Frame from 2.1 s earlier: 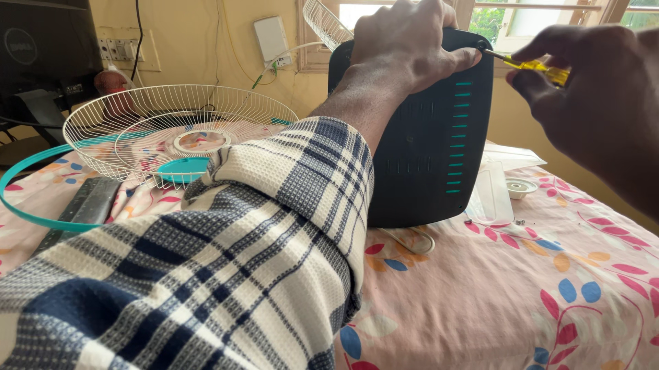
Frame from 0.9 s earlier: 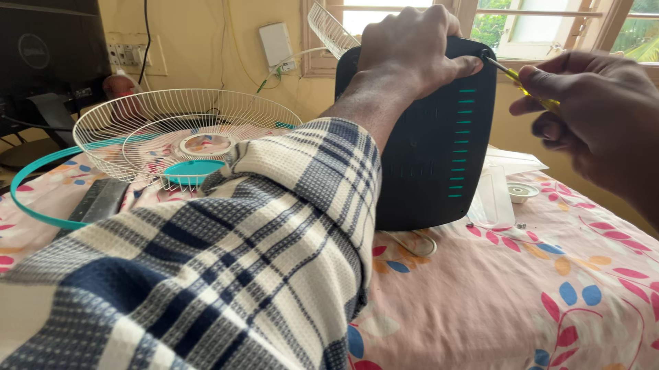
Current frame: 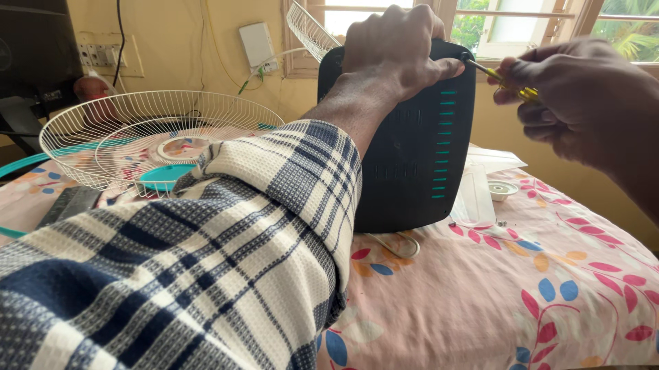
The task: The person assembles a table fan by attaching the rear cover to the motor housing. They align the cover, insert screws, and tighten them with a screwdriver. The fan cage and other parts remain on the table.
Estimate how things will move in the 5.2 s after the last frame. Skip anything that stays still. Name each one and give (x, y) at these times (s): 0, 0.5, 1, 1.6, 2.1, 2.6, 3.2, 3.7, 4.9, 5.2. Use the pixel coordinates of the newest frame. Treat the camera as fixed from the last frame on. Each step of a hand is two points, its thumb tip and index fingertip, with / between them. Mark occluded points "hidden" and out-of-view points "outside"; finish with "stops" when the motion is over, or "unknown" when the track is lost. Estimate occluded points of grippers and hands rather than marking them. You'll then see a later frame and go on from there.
yellow-handled screwdriver: (510, 82) (499, 86) (484, 68) (486, 73) (495, 88) (505, 79) (479, 72) (503, 91) (503, 98) (498, 142)
left hand: (463, 71)/(437, 31) (461, 70)/(433, 34) (460, 69)/(432, 35) (462, 69)/(433, 34) (461, 68)/(432, 29) (461, 67)/(432, 35) (461, 67)/(434, 31) (464, 72)/(435, 34) (455, 85)/(436, 30) (444, 92)/(430, 34)
right hand: (510, 58)/(501, 82) (495, 86)/(494, 89) (495, 77)/(489, 67) (500, 74)/(481, 79) (503, 68)/(480, 78) (489, 81)/(506, 68) (491, 78)/(495, 76) (494, 70)/(491, 93) (499, 77)/(479, 96) (490, 135)/(476, 149)

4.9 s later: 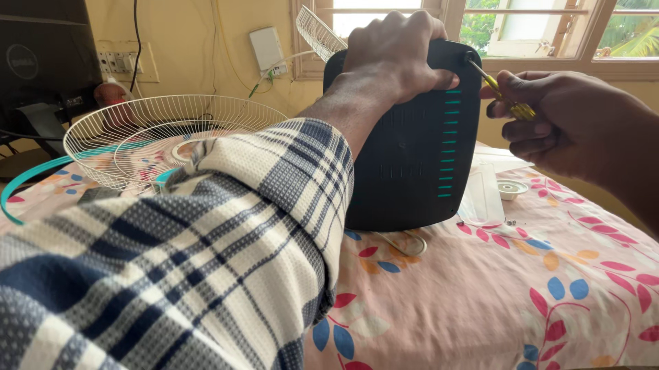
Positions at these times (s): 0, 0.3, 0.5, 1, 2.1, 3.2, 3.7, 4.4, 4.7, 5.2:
yellow-handled screwdriver: (505, 97) (494, 143) (491, 194) (470, 229) (432, 239) stops
small black rubber foot: hidden hidden hidden (299, 224) (370, 208) (387, 201) (387, 203) (393, 204) stops
left hand: (459, 83)/(440, 29) (449, 91)/(433, 33) (439, 97)/(433, 13) (361, 92)/(347, 52) (373, 210)/(371, 205) (393, 206)/(385, 198) (392, 206)/(382, 199) (397, 212)/(390, 200) stops
right hand: (504, 75)/(485, 94) (496, 134)/(482, 148) (482, 187)/(477, 193) (457, 235)/(454, 223) (504, 215)/(499, 207) (476, 201)/(472, 195) (412, 206)/(409, 198) (408, 213)/(406, 207) (407, 214)/(409, 209) (407, 213)/(407, 213)

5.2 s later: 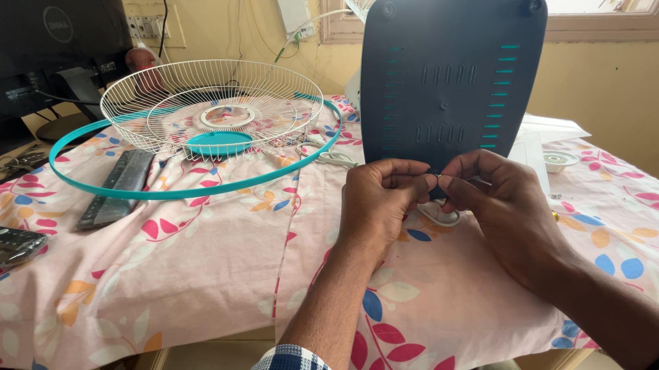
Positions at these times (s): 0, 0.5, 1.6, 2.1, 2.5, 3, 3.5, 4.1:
right hand: (444, 182)/(442, 183) (443, 182)/(439, 186) (444, 187)/(433, 173) (444, 185)/(436, 175) (444, 186)/(436, 176) (445, 182)/(445, 179) stops

